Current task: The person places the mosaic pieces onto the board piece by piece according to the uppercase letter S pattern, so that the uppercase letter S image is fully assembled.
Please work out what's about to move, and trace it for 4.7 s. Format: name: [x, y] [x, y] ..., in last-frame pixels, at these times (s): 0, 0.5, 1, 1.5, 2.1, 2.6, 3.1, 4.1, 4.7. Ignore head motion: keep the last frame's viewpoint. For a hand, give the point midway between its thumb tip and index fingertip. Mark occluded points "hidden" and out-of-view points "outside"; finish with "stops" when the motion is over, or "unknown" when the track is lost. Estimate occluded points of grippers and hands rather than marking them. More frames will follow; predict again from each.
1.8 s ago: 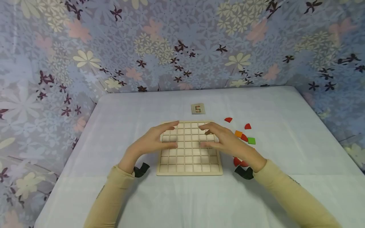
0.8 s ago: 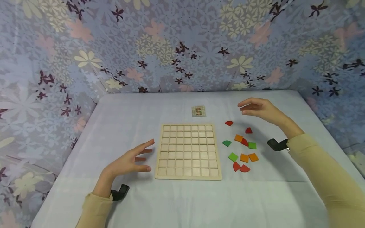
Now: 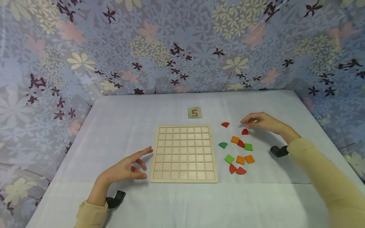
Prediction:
red quarter-circle mosaic piece: [245, 132] [244, 132] [243, 132] [243, 132] [242, 131] [241, 131] [243, 131] [243, 129] [241, 112]
right hand: [247, 124] [246, 130] [246, 131] [245, 132] [245, 132] [245, 131] [245, 132] [246, 129] [244, 114]

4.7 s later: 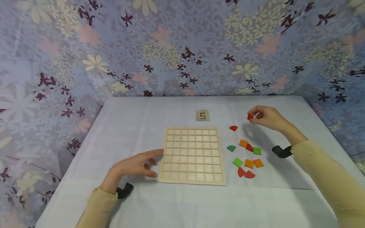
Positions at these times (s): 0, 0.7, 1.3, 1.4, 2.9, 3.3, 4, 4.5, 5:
red quarter-circle mosaic piece: [250, 117] [222, 118] [204, 126] [201, 129] [197, 142] stops
left hand: [166, 162] [164, 168] stops
right hand: [252, 118] [225, 119] [207, 127] [204, 130] [199, 143] [200, 143] [221, 117] [246, 122] [248, 140]

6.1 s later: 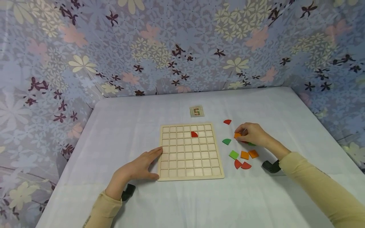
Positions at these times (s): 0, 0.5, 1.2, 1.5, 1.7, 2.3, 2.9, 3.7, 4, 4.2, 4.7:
orange square mosaic piece: [237, 136] [235, 121] [216, 117] [209, 116] [204, 116] [192, 121] [185, 129] [186, 134] stops
right hand: [240, 135] [238, 122] [220, 118] [212, 116] [207, 117] [195, 121] [188, 129] [189, 135] [189, 135] [188, 135] [202, 113]

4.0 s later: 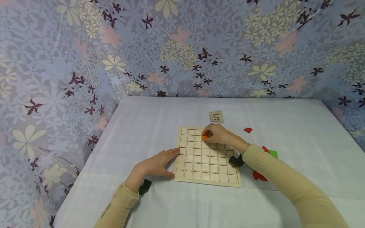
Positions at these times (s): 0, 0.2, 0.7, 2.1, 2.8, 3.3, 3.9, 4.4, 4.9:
red quarter-circle mosaic piece: [248, 130] [248, 130] [248, 130] [248, 130] [247, 128] [239, 120] [219, 119] [207, 124] [200, 133]
right hand: [208, 138] [207, 138] [223, 117] [252, 129] [251, 129] [242, 121] [223, 120] [210, 125] [203, 134]

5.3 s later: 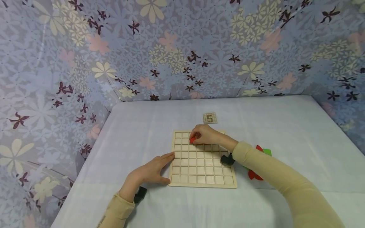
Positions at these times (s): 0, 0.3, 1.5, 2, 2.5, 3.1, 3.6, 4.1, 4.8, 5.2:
green square mosaic piece: [267, 152] [267, 152] [267, 152] [267, 152] [267, 152] [267, 152] [267, 152] [267, 152] [267, 152] [269, 140]
right hand: [196, 141] [196, 141] [195, 142] [196, 133] [219, 120] [254, 125] [268, 136] [272, 145] [270, 152] [272, 141]

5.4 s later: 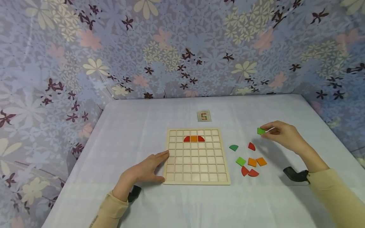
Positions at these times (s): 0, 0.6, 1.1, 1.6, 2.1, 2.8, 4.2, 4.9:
green square mosaic piece: [261, 131] [238, 116] [216, 118] [193, 130] [187, 142] [187, 145] stops
right hand: [264, 132] [242, 118] [219, 118] [197, 131] [191, 142] [190, 145] [214, 116] [247, 119]

